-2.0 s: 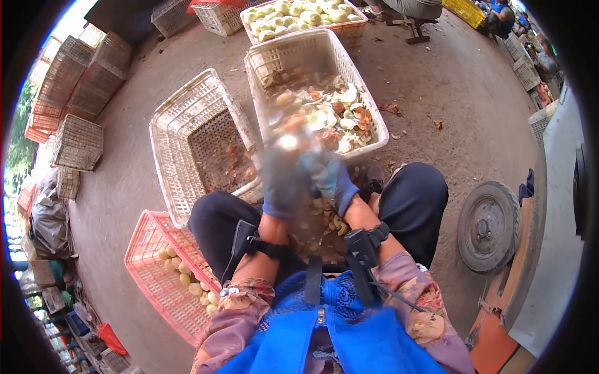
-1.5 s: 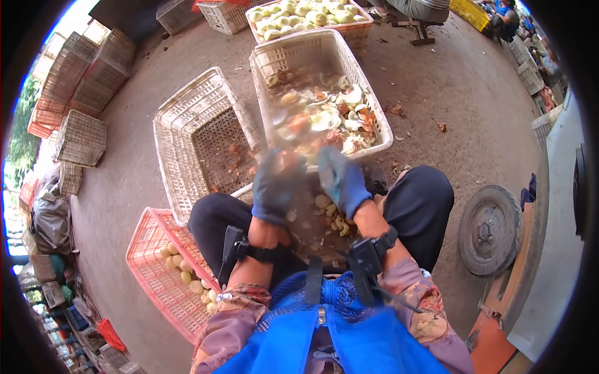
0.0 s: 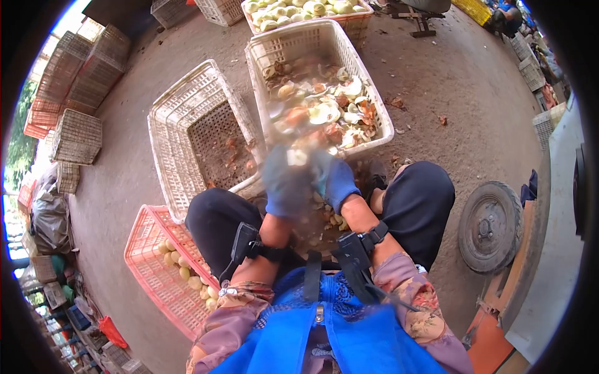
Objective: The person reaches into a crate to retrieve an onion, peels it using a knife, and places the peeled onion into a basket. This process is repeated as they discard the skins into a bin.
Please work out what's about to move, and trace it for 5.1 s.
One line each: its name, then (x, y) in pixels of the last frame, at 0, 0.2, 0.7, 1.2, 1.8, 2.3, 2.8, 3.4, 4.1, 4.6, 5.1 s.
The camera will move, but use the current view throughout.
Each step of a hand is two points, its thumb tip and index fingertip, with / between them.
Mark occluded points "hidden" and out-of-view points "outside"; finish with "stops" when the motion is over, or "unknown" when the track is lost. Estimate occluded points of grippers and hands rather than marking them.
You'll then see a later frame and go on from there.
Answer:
onion: (297, 159) (290, 159) (295, 161) (294, 158) (306, 158) (304, 154) (311, 144) (307, 151) (293, 158) (297, 160) (308, 158)
small knife: hidden hidden (303, 166) hidden hidden (332, 132) (327, 127) (329, 130) (301, 161) (304, 162) hidden
left hand: (288, 151)/(295, 149) (297, 155)/(292, 155) (289, 151)/(287, 158) (295, 147)/(289, 153) (305, 151)/(297, 149) (320, 162)/(316, 150) (308, 152)/(307, 136) (307, 166)/(310, 157) (298, 150)/(296, 149) (291, 151)/(293, 155) (309, 156)/(309, 152)
right hand: (312, 165)/(314, 157) (311, 172)/(312, 163) (310, 179)/(310, 172) (307, 174)/(309, 166) (318, 176)/(322, 164) (323, 145)/(320, 139) (315, 153)/(316, 144) (314, 153)/(315, 148) (316, 180)/(312, 168) (316, 183)/(315, 169) (317, 168)/(317, 163)

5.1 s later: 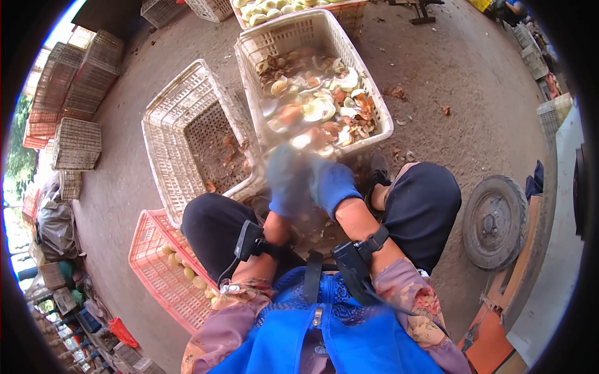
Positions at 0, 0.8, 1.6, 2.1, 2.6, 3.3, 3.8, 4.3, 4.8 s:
onion: (301, 161) (309, 147) (291, 150) (291, 154) (294, 152) (300, 152) stops
small knife: hidden hidden (313, 135) (309, 145) (310, 163) (308, 145) (301, 164) (306, 162) (313, 139)
left hand: (302, 159)/(302, 154) (313, 160)/(311, 147) (302, 161)/(293, 133) (296, 170)/(291, 146) (299, 165)/(292, 148) (302, 165)/(300, 144) (299, 165)/(297, 149) (289, 161)/(291, 150) (306, 164)/(309, 143)
right hand: (311, 170)/(312, 164) (314, 156)/(317, 147) (311, 156)/(307, 154) (309, 161)/(305, 144) (317, 176)/(315, 159) (316, 158)/(309, 146) (316, 182)/(312, 163) (324, 173)/(321, 161) (314, 156)/(313, 149)

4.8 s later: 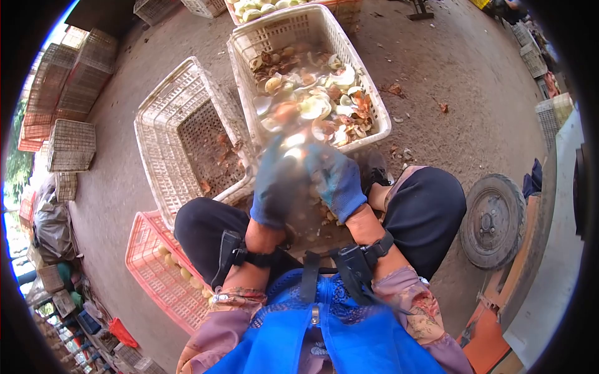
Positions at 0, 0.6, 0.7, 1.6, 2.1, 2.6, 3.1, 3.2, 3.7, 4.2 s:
small knife: (308, 141) (335, 128) (325, 133) hidden hidden (318, 151) (364, 127) (336, 126) (308, 155) (328, 139)
left hand: (301, 167)/(304, 146) (300, 172)/(295, 148) (299, 174)/(295, 147) (293, 176)/(291, 155) (291, 177)/(288, 156) (311, 180)/(303, 156) (304, 177)/(293, 150) (299, 174)/(290, 147) (297, 171)/(299, 153) (302, 171)/(296, 149)
right hand: (310, 159)/(308, 151) (336, 141)/(334, 135) (331, 148)/(328, 133) (310, 165)/(308, 158) (316, 166)/(316, 160) (320, 157)/(324, 158) (342, 146)/(340, 139) (333, 146)/(333, 132) (306, 170)/(307, 165) (314, 162)/(313, 163)

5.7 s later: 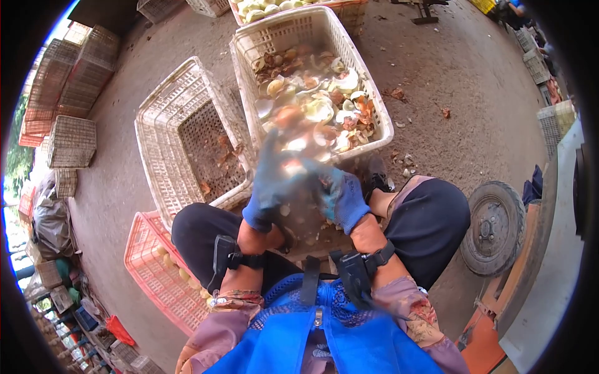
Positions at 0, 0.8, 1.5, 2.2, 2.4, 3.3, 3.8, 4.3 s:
onion: (293, 168) (298, 179) (299, 173) (288, 187) (290, 189) (294, 182) (295, 188) (286, 180)
small knife: (303, 168) (305, 172) (326, 159) (299, 179) (302, 179) (327, 156) (317, 174) (314, 166)
left hand: (299, 178)/(272, 131) (313, 188)/(285, 123) (305, 196)/(304, 166) (297, 198)/(292, 182) (298, 201)/(294, 184) (302, 199)/(295, 174) (303, 204)/(299, 178) (295, 192)/(289, 168)
right hand: (320, 182)/(303, 159) (311, 185)/(311, 175) (314, 179)/(306, 165) (313, 206)/(307, 171) (320, 202)/(309, 168) (310, 185)/(309, 171) (320, 178)/(318, 164) (328, 176)/(323, 153)

